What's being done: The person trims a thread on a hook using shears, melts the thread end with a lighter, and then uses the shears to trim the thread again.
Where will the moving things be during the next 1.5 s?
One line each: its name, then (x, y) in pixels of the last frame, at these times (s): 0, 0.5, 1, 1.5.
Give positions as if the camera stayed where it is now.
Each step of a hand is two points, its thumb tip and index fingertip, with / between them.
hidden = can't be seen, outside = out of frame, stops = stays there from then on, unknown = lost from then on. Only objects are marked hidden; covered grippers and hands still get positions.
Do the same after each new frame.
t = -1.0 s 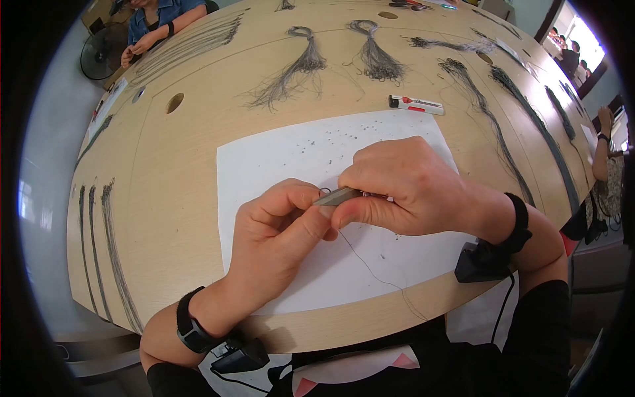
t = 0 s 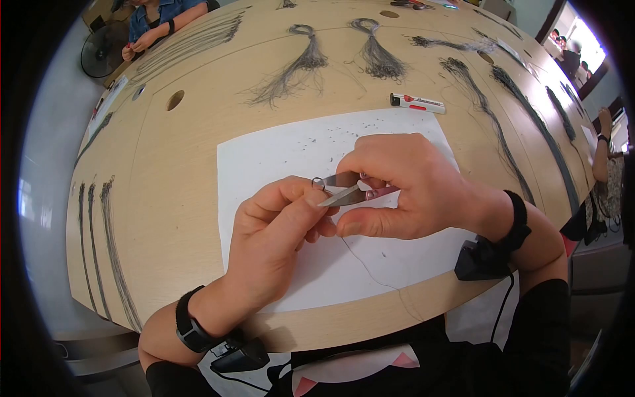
fishing hook with gray thread: (319, 185) (329, 192) (322, 187) (330, 191)
left hand: (310, 194)/(324, 195) (320, 202)/(330, 203) (319, 203)/(328, 201) (324, 203)/(333, 204)

